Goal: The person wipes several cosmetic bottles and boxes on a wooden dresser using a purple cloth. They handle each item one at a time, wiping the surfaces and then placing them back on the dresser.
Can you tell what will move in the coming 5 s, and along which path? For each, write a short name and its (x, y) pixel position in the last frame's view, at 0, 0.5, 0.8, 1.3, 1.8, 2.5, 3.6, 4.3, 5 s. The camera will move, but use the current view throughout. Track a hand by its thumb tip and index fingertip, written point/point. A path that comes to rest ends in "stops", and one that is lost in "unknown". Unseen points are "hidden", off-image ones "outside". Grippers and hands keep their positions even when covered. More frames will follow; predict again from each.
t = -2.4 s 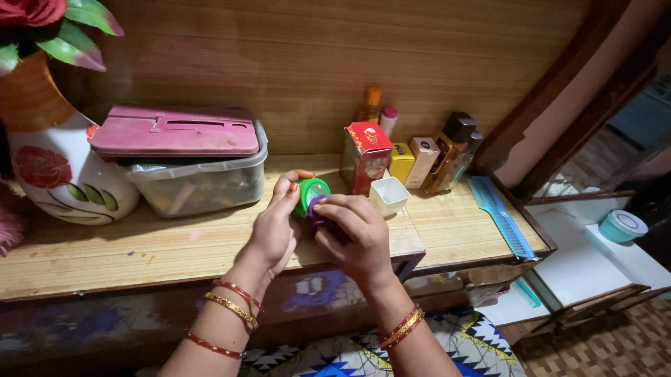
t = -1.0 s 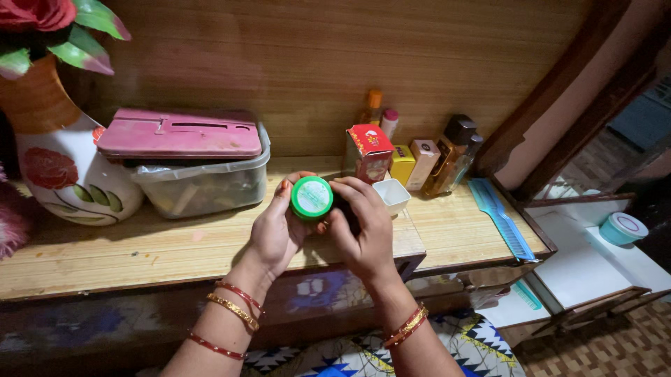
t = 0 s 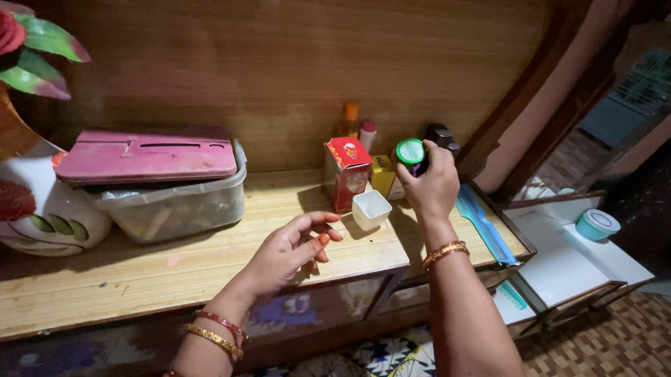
purple cloth: (418, 168) (420, 160) (380, 173) (400, 190) (428, 232) (401, 169) (374, 216) (380, 181) (365, 183)
red carton with window: (346, 174) (346, 174) (346, 174) (346, 174) (346, 174) (346, 174) (346, 174) (319, 168) (303, 204)
beige cosmetic box: (397, 186) (397, 186) (402, 194) (407, 205) (411, 213) hidden (395, 186) stops
left hand: (326, 238)/(337, 220) (324, 238)/(336, 221) (322, 236)/(334, 219) (314, 228)/(319, 207) (316, 229)/(325, 212) (316, 232)/(325, 214) (319, 231)/(325, 214) (316, 182)/(286, 146) (307, 236)/(286, 192)
right hand: (400, 162)/(425, 142) (409, 159)/(425, 143) (358, 168)/(390, 149) (383, 186)/(397, 176) (407, 237)/(438, 221) (409, 173)/(409, 155) (368, 206)/(379, 194) (390, 186)/(406, 161) (374, 191)/(384, 166)

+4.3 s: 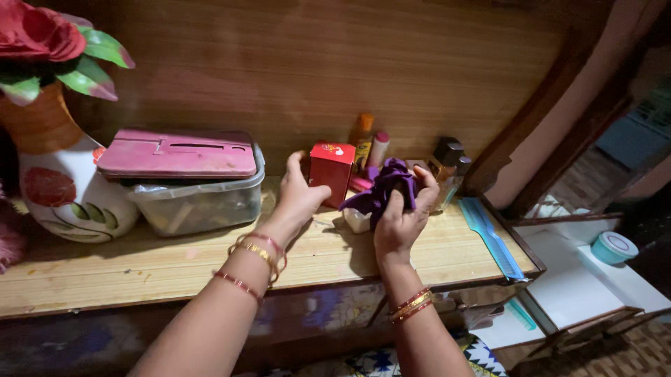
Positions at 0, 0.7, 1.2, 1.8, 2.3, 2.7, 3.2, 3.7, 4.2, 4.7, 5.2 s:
purple cloth: (388, 188) (374, 188) (325, 197) (330, 197) (326, 191) (332, 192) (299, 236) (306, 191) (301, 204) (288, 240) (313, 198)
red carton with window: (330, 174) (318, 203) (305, 207) (309, 206) (307, 212) (305, 222) (299, 207) (297, 220) (296, 215) (300, 206) (296, 217)
left hand: (327, 188)/(300, 152) (317, 237)/(299, 195) (320, 237)/(304, 207) (319, 237)/(300, 212) (309, 223)/(307, 195) (288, 197)/(311, 189) (268, 189)/(288, 180) (278, 191)/(302, 192) (278, 191)/(304, 192) (273, 188)/(302, 193) (276, 192)/(298, 190)
right hand: (397, 193)/(413, 170) (381, 196)/(392, 173) (328, 208)/(319, 178) (333, 206)/(330, 177) (333, 215)/(328, 174) (335, 217)/(332, 187) (313, 262)/(300, 243) (320, 217)/(310, 194) (321, 231)/(309, 211) (308, 258)/(291, 234) (323, 228)/(314, 202)

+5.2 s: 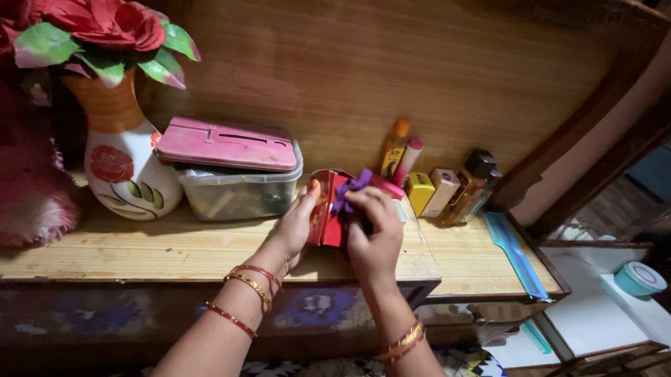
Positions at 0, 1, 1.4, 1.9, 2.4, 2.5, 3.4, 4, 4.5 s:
purple cloth: (351, 193) (366, 241) (344, 245) (356, 205) (348, 224) (352, 217) (353, 235) (347, 259) (397, 230)
red carton with window: (329, 209) (335, 209) (335, 202) (332, 210) (334, 203) (332, 208) (335, 203) (341, 203) (345, 194)
left hand: (314, 184)/(333, 185) (333, 197)/(325, 186) (336, 197)/(333, 183) (335, 195)/(335, 179) (334, 196)/(330, 177) (335, 196)/(332, 178) (334, 197)/(331, 185) (333, 191)/(327, 182) (348, 190)/(332, 174)
right hand: (357, 223)/(352, 197) (344, 235)/(362, 222) (337, 258)/(343, 227) (349, 211)/(350, 185) (358, 245)/(346, 216) (359, 230)/(350, 203) (344, 239)/(353, 220) (357, 267)/(351, 259) (379, 229)/(404, 210)

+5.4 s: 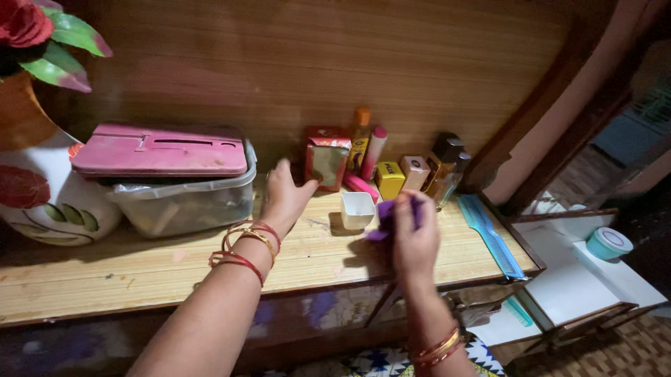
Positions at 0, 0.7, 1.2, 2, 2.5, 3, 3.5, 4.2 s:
purple cloth: (393, 217) (376, 188) (393, 183) (402, 224) (407, 203) (404, 199) (409, 191) (391, 195)
white square plastic cap: (358, 210) (358, 210) (358, 210) (388, 188) (398, 166) (429, 274) stops
left hand: (316, 182)/(289, 166) (314, 185)/(291, 166) (312, 181)/(285, 160) (309, 167)/(274, 159) (310, 179)/(274, 161) (308, 181)/(275, 163) (308, 181)/(279, 161) (311, 178)/(285, 164)
right hand: (399, 197)/(403, 191) (380, 188)/(370, 173) (385, 177)/(393, 166) (394, 205)/(396, 204) (406, 183)/(400, 183) (393, 187)/(402, 181) (397, 180)/(407, 172) (374, 204)/(385, 169)

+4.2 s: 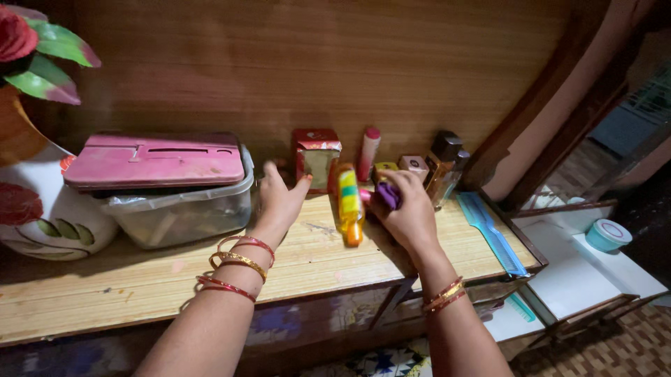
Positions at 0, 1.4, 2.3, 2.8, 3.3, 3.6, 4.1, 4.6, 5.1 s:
purple cloth: (388, 195) (455, 215) (461, 216) (389, 161) (434, 173) (407, 195) (409, 191) (365, 213) hidden
oil bottle with orange cap: (347, 203) (476, 188) (461, 184) (466, 178) stops
slim pale bottle with pink cap: (368, 153) (368, 153) (368, 153) (365, 154) (419, 172) (395, 194) (388, 189) stops
bright pink tube: (365, 196) (365, 196) (365, 196) (365, 196) (365, 196) (365, 196) (365, 196) (357, 212) (397, 210)
right hand: (371, 204)/(382, 169) (458, 200)/(466, 202) (463, 210)/(472, 203) (370, 143)/(388, 139) (407, 174)/(418, 171) (389, 200)/(398, 188) (402, 184)/(401, 168) (369, 216)/(371, 210) (412, 212)/(398, 203)

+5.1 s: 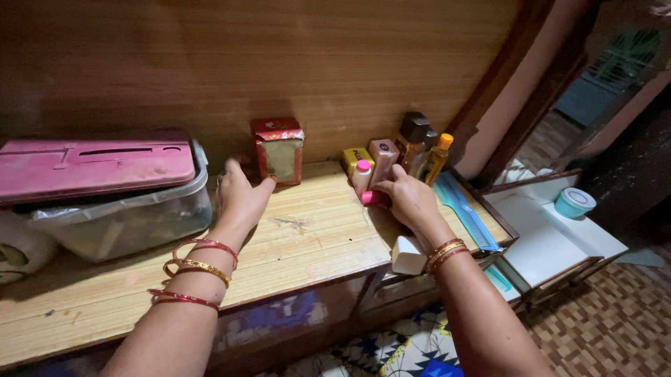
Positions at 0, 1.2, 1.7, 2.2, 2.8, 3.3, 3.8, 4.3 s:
purple cloth: hidden (436, 252) (424, 219) (406, 244) (399, 225) (407, 228) stops
red carton with window: (278, 152) (278, 152) (278, 152) (278, 152) (278, 152) (304, 158) (339, 162) (325, 151)
white square plastic cap: (408, 257) (404, 252) (402, 219) (392, 221) (375, 212) stops
left hand: (273, 179)/(241, 161) (275, 179)/(244, 165) (275, 179)/(243, 162) (276, 180)/(244, 166) (277, 179)/(244, 162) (281, 182)/(273, 170) (332, 207)/(312, 188) (331, 179)/(296, 168)
right hand: (390, 198)/(375, 190) (409, 255)/(413, 225) (416, 216)/(427, 209) (391, 248)/(397, 235) (378, 224)/(388, 213) (402, 211)/(408, 208) stops

